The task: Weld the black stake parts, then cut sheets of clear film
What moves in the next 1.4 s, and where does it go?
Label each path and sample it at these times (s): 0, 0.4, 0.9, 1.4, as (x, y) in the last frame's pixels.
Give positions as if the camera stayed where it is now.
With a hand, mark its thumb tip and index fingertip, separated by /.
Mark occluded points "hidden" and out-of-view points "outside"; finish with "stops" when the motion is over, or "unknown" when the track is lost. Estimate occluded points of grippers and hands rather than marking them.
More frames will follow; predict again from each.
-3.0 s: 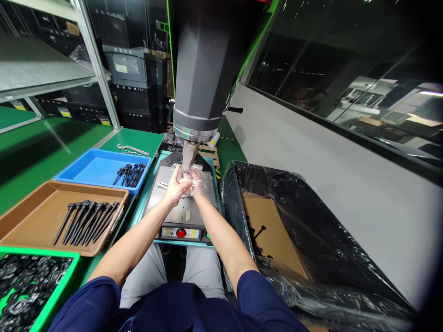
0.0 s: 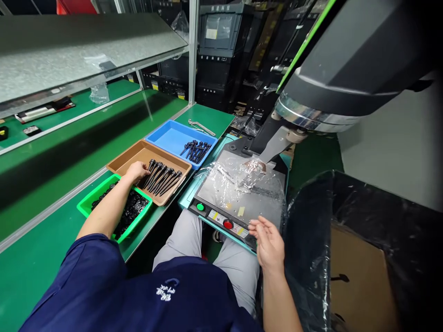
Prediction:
crumpled clear film sheet: (239, 183) (234, 184) (233, 219) (221, 269)
left hand: (152, 169)/(148, 169) (185, 183)/(185, 176) (237, 233)/(234, 207) (217, 261)/(220, 261)
right hand: (260, 223)/(261, 217) (244, 214)/(250, 209) (237, 236)/(232, 228) (240, 224)/(229, 208)

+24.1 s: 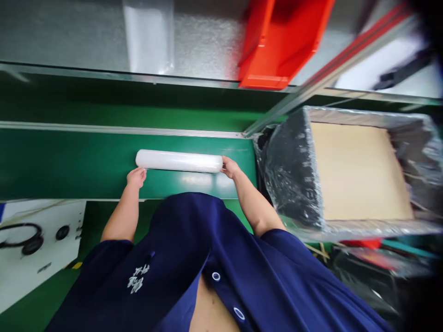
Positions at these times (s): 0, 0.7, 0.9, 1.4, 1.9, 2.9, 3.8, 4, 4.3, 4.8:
roll of clear film: (180, 161) (182, 158) (183, 160) (180, 161) (182, 161) (182, 164) (180, 171) (180, 170) (179, 172) (178, 177)
left hand: (147, 169)/(142, 168) (146, 174)/(142, 172) (144, 175)/(140, 173) (142, 169)/(137, 168) (141, 169)/(137, 168) (134, 180)/(130, 180) (139, 196)/(134, 191) (140, 200)/(136, 194) (140, 204)/(138, 198) (144, 198)/(138, 190)
right hand: (222, 158)/(221, 158) (217, 172)/(220, 171) (215, 170)/(221, 171) (214, 175)/(216, 175) (191, 172)/(192, 171) (225, 175)/(220, 177) (217, 193)/(217, 191) (215, 193)/(216, 195) (212, 199)/(214, 197) (214, 204)/(215, 204)

